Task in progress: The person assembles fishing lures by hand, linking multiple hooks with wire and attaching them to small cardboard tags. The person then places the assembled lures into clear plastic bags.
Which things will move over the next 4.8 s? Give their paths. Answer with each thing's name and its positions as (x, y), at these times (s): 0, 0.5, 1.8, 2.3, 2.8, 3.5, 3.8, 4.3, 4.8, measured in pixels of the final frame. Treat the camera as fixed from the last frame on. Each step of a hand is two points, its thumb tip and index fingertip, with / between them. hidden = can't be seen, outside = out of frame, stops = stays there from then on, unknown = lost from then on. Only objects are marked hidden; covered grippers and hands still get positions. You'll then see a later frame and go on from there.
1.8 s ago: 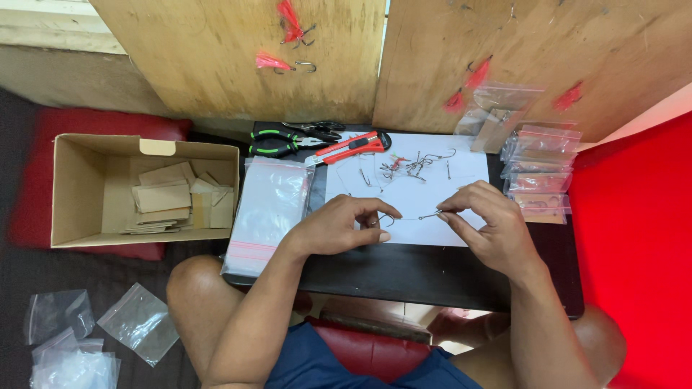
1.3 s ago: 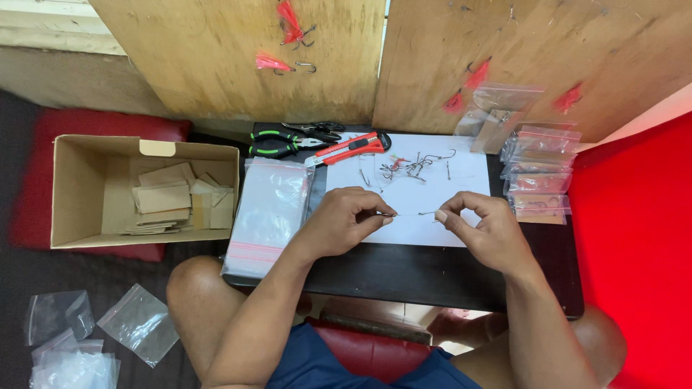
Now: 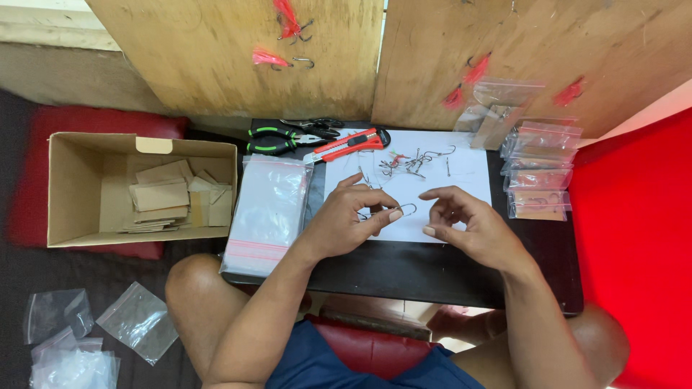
chain of fishing hooks linked with wire: (402, 211) (398, 207) (413, 218) (401, 217) (382, 219) (388, 215) (402, 194) (397, 198) (382, 207)
left hand: (396, 213)/(400, 214) (392, 208)/(395, 210) (385, 232)/(399, 206) (346, 202)/(366, 196) (358, 210)/(361, 211) (335, 182)/(337, 180) (320, 178)/(324, 177) (304, 183)/(306, 184) (294, 187)/(297, 185)
right hand: (426, 233)/(421, 201) (419, 228)/(417, 226) (480, 206)/(479, 215) (452, 205)/(456, 195) (397, 216)/(392, 213) (426, 225)/(422, 224) (459, 213)/(455, 209) (463, 205)/(457, 199) (463, 215)/(452, 209)

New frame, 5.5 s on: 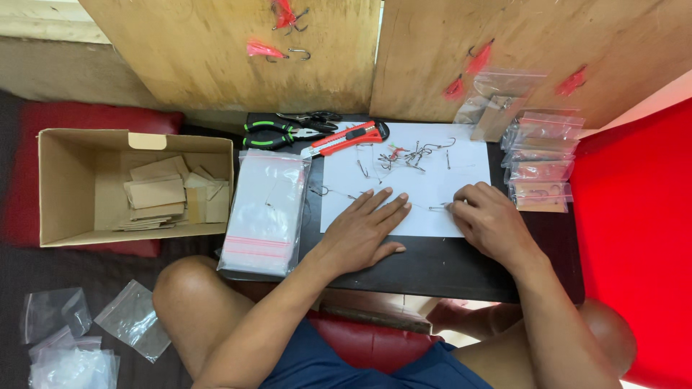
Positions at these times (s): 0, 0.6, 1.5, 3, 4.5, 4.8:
chain of fishing hooks linked with wire: (373, 200) (401, 205) stops
small brown cardboard tag: (155, 192) (155, 192) (155, 192) (155, 192) (166, 204) (132, 191)
left hand: (407, 247)/(408, 208) (445, 262)/(431, 211) (441, 260)/(429, 210) (431, 252)/(425, 201) (169, 199)/(166, 192) (153, 186)/(144, 179)
right hand: (453, 208)/(458, 215) (462, 223)/(452, 218) (495, 223)/(491, 217) (496, 219)/(492, 208) (316, 197)/(311, 191) (316, 196)/(312, 191)

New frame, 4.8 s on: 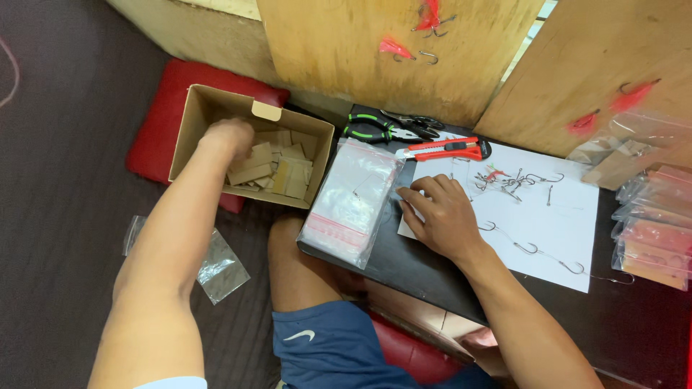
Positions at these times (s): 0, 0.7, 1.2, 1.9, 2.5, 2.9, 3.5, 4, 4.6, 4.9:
small brown cardboard tag: (236, 153) (396, 188) (446, 197) (351, 183) (354, 190) (354, 191) (353, 190) (352, 190) (348, 182) (341, 194)
left hand: (250, 153)/(244, 145) (386, 186)/(389, 176) (432, 194)/(434, 183) (330, 178)/(327, 168) (333, 188)/(327, 179) (335, 189)/(326, 182) (333, 188)/(324, 181) (334, 188)/(324, 181) (321, 179)/(312, 173) (320, 181)/(315, 173)
right hand: (403, 199)/(401, 194) (453, 178)/(446, 170) (453, 194)/(453, 186) (443, 192)/(440, 177) (436, 198)/(432, 182) (436, 199)/(431, 183) (436, 200)/(430, 186) (436, 201)/(430, 187) (438, 197)/(432, 187) (411, 207)/(412, 198)

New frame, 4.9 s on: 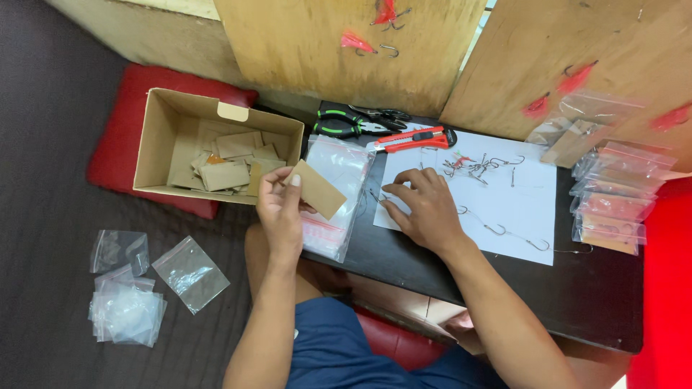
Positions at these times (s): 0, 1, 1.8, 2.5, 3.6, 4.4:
chain of fishing hooks linked with wire: (463, 212) (454, 200) (487, 221) (490, 224) (460, 217) (472, 237)
small brown cardboard tag: (316, 189) (364, 204) (391, 203) (431, 212) (563, 147) (564, 147)
left hand: (294, 178)/(289, 171) (362, 184)/(357, 171) (395, 180)/(411, 172) (428, 197)/(433, 179) (555, 133)/(569, 123) (559, 131)/(570, 125)
right hand: (387, 199)/(387, 190) (427, 177)/(426, 172) (415, 207)/(410, 199) (576, 252)/(585, 260) (564, 250)/(572, 245) (567, 248)/(572, 245)

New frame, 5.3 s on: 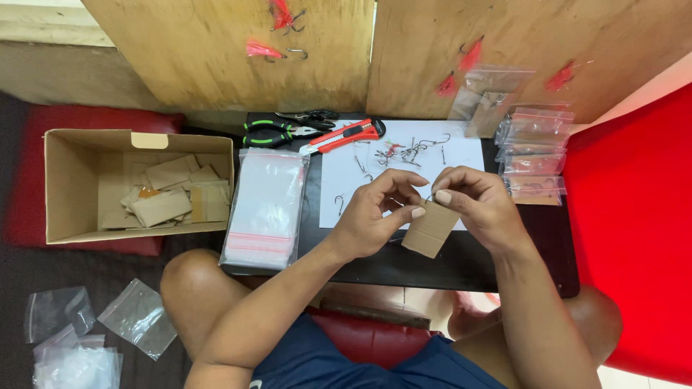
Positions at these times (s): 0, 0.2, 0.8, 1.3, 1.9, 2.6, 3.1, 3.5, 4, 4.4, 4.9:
chain of fishing hooks linked with wire: (373, 186) (374, 191) (388, 214) (380, 228) (377, 212) (388, 204) (381, 214) (392, 214) (407, 211) (420, 191) (420, 190)
small brown cardboard tag: (430, 228) (423, 229) (418, 213) (417, 213) (401, 182) (391, 169) (385, 190) (400, 182) (402, 176) (396, 175) (389, 171)
left hand: (423, 210)/(425, 182) (417, 210)/(425, 187) (405, 191)/(408, 168) (402, 190)/(408, 171) (390, 179)/(387, 154) (377, 164)/(375, 154) (383, 202)/(383, 158) (389, 183)/(399, 177) (394, 176)/(404, 172) (395, 177)/(400, 180) (390, 179)/(391, 189)
right hand: (438, 193)/(439, 191) (432, 193)/(430, 193) (418, 202)/(414, 198) (424, 199)/(414, 199) (408, 190)/(407, 192) (405, 190)/(406, 182) (419, 186)/(416, 185) (418, 181)/(417, 172) (422, 178)/(424, 169) (435, 180)/(431, 177) (424, 188)/(424, 189)

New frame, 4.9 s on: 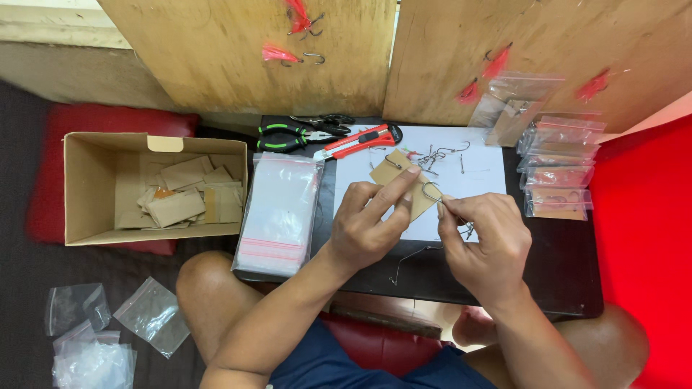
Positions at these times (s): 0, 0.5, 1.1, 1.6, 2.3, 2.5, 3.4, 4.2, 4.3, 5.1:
small brown cardboard tag: (407, 185) (406, 189) (421, 186) (419, 204) (418, 208) (418, 210) (419, 201) (428, 226) (431, 228) (422, 226)
left hand: (407, 194)/(408, 203) (411, 190)/(406, 203) (432, 215)/(426, 184) (432, 226)/(430, 184) (432, 228)/(429, 187) (432, 230)/(436, 184) (410, 199)/(425, 175) (420, 233)/(430, 210) (426, 236)/(443, 206) (434, 214)/(437, 208)
right hand: (442, 203)/(443, 204) (435, 205)/(440, 204) (450, 202)/(461, 201) (453, 205)/(457, 207) (460, 197)/(457, 200) (456, 192)/(452, 199) (460, 189)/(461, 196) (452, 199)/(452, 205) (452, 201)/(452, 207) (463, 195)/(456, 198)

